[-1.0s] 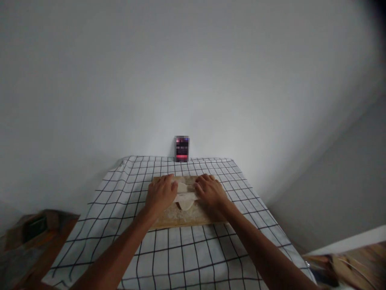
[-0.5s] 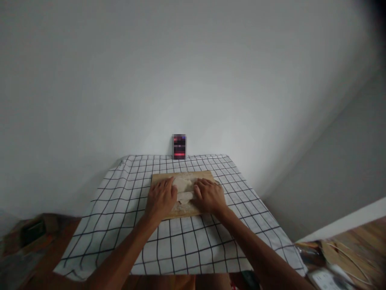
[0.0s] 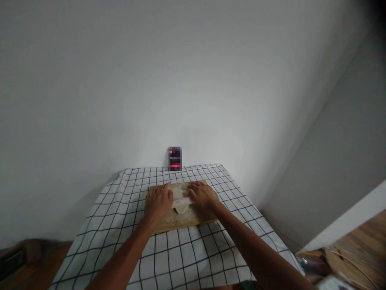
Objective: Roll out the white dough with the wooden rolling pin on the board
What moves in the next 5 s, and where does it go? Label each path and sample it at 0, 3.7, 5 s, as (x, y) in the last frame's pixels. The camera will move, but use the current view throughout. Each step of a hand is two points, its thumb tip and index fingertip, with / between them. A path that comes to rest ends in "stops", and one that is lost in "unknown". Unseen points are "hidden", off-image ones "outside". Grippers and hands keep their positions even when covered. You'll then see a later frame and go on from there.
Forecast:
wooden rolling pin: (182, 201) (183, 211) (184, 204)
left hand: (170, 191)/(169, 184) (176, 193)/(177, 188) (173, 196)/(175, 190)
right hand: (190, 189)/(188, 189) (197, 197)/(199, 206) (195, 195)/(194, 198)

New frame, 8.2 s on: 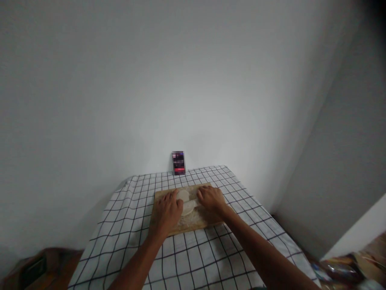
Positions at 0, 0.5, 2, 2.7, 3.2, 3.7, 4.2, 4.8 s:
left hand: (178, 201)/(179, 191) (181, 201)/(180, 192) (182, 201)/(180, 193) (183, 200)/(181, 193) (184, 200)/(180, 194) (183, 200)/(180, 194) (185, 197)/(187, 191) (187, 199)/(184, 191)
right hand: (199, 191)/(201, 195) (201, 195)/(202, 198) (202, 194)/(204, 196) (203, 195)/(205, 197) (203, 196)/(205, 197) (200, 199)/(203, 198) (199, 192)/(201, 191) (202, 195)/(202, 195)

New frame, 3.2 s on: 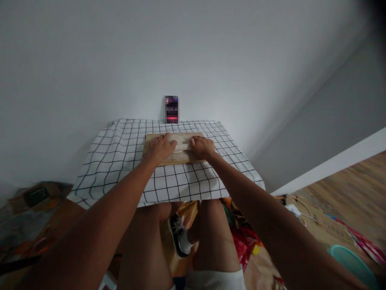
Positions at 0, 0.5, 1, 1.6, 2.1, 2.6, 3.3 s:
white dough: (177, 144) (177, 144) (177, 144) (177, 144) (177, 142) (174, 142) (172, 124)
left hand: (173, 141)/(169, 137) (172, 141)/(169, 137) (174, 139)/(177, 135) (176, 140)/(174, 136) (183, 139)/(174, 132) (184, 139)/(184, 134) (171, 135)/(172, 135)
right hand: (192, 139)/(193, 143) (189, 142)/(191, 143) (188, 135)/(190, 138) (191, 138)/(191, 140) (190, 137)/(191, 139) (189, 140)/(192, 147) (183, 137)/(187, 143)

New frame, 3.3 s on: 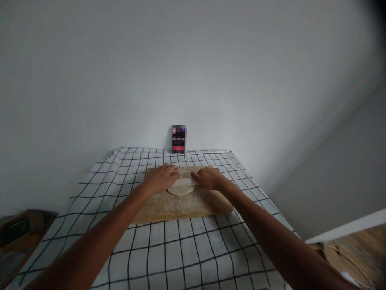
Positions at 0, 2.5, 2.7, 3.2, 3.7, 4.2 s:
wooden rolling pin: (184, 182) (186, 187) (188, 191) stops
left hand: (178, 171)/(178, 169) (178, 176)/(176, 172) (180, 180)/(178, 173) (180, 183)/(178, 176) (179, 184)/(177, 178) (177, 184)/(176, 180)
right hand: (193, 175)/(196, 179) (197, 178)/(202, 186) (198, 181)/(201, 190) stops

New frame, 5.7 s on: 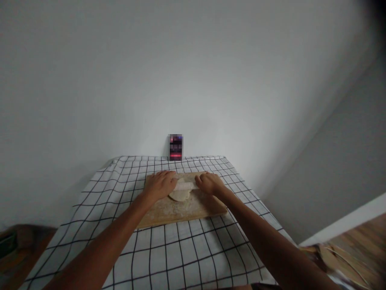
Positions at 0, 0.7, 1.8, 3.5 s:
wooden rolling pin: (184, 186) (187, 189) (186, 191) (186, 196)
left hand: (173, 178)/(175, 173) (175, 182)/(176, 177) (174, 186)/(177, 181) (175, 190)/(177, 181)
right hand: (196, 177)/(200, 184) (198, 181)/(203, 191) (199, 184)/(202, 192) (201, 190)/(203, 194)

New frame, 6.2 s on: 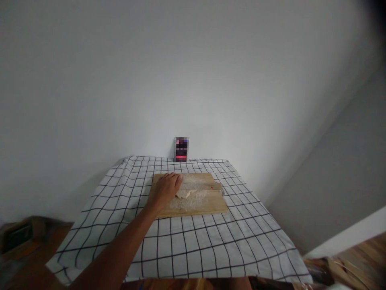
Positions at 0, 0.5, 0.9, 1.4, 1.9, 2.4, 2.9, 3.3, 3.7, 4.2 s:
left hand: (181, 177)/(181, 180) (181, 177)/(181, 180) (181, 178)/(181, 180) (178, 178)/(180, 177) (181, 181)/(182, 174) (178, 175)/(177, 173) (182, 181)/(182, 175) (181, 174)/(179, 171) (184, 180)/(183, 177) (186, 188)/(187, 179)

